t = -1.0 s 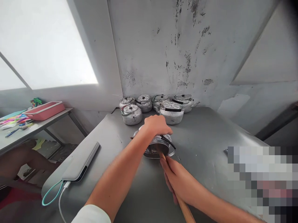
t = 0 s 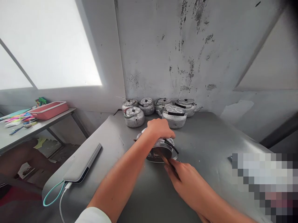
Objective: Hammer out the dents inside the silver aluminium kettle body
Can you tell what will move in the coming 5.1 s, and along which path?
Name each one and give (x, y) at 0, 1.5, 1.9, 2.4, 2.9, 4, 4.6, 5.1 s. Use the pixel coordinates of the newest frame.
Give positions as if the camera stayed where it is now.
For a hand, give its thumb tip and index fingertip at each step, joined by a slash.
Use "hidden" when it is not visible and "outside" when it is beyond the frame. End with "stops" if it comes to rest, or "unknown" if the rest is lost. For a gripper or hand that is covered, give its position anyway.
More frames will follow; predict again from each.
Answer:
hammer with wooden handle: (182, 186) (177, 185) (177, 185) (178, 185) (177, 185) (178, 185) (176, 188) (175, 187)
right hand: (167, 165)/(167, 173) (167, 165)/(160, 151) (167, 164)/(160, 153) (166, 163)/(159, 153) (167, 164)/(159, 153) (165, 169)/(166, 175) (167, 180)/(162, 177) (160, 176)/(168, 180)

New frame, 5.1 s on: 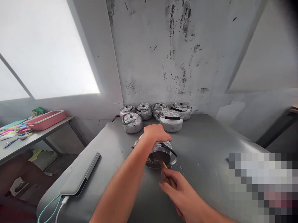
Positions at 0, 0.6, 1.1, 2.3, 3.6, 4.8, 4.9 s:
hammer with wooden handle: (175, 193) (175, 193) (175, 191) (177, 191) (185, 181) (182, 181) (183, 181)
left hand: (169, 140)/(164, 137) (169, 141)/(164, 136) (169, 140)/(163, 136) (169, 141)/(163, 136) (174, 146)/(167, 131) (173, 149)/(171, 138) (173, 149)/(170, 138)
right hand: (159, 183)/(168, 187) (159, 184)/(170, 186) (160, 186)/(170, 186) (162, 182)/(171, 184) (171, 174)/(180, 182) (174, 172)/(169, 168) (173, 172)/(168, 168)

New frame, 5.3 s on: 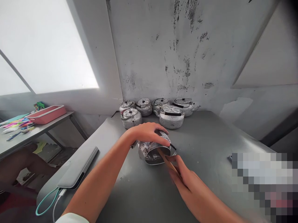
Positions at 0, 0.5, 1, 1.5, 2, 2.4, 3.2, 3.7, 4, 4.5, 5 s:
hammer with wooden handle: (179, 178) (181, 178) (181, 178) (182, 178) (181, 178) (181, 178) (181, 185) (181, 185) (181, 184) stops
right hand: (170, 168)/(165, 164) (170, 166)/(165, 162) (170, 166)/(164, 156) (169, 165)/(163, 155) (168, 164)/(163, 153) (169, 164)/(163, 153) (170, 165)/(166, 157) (168, 162)/(165, 172) (168, 164)/(166, 172) (170, 164)/(166, 166) (168, 164)/(166, 169)

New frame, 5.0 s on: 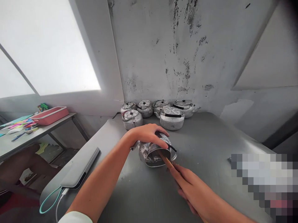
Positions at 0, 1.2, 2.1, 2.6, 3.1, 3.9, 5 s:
hammer with wooden handle: (180, 183) (185, 180) (180, 184) (179, 183) (179, 183) (181, 181) (179, 186)
right hand: (168, 165)/(166, 170) (179, 174)/(179, 174) (169, 166)/(166, 173) (169, 169)/(165, 178) (169, 172)/(166, 177) (170, 167)/(168, 177) (169, 186)/(166, 180)

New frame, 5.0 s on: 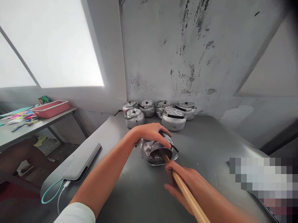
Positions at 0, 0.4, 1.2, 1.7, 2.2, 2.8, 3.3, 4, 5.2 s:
hammer with wooden handle: (181, 185) (179, 183) (181, 182) (180, 182) (184, 181) (182, 181) (186, 180) (189, 182) (184, 179)
right hand: (170, 184)/(168, 178) (167, 169)/(164, 170) (169, 169)/(161, 166) (169, 168)/(161, 166) (169, 167)/(161, 165) (169, 167)/(161, 165) (171, 166)/(161, 156) (171, 165)/(162, 158) (170, 165)/(166, 168)

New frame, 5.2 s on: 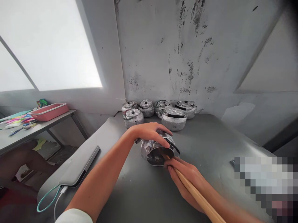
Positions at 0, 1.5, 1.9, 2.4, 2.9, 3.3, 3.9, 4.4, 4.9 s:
hammer with wooden handle: (186, 182) (190, 181) (198, 179) (186, 182) (184, 181) (186, 180) (191, 181) (187, 181) (187, 184)
right hand: (171, 167)/(167, 171) (173, 165)/(171, 173) (175, 163)/(173, 173) (169, 167)/(165, 173) (170, 168)/(163, 168) (170, 166)/(164, 167) (170, 166)/(164, 168) stops

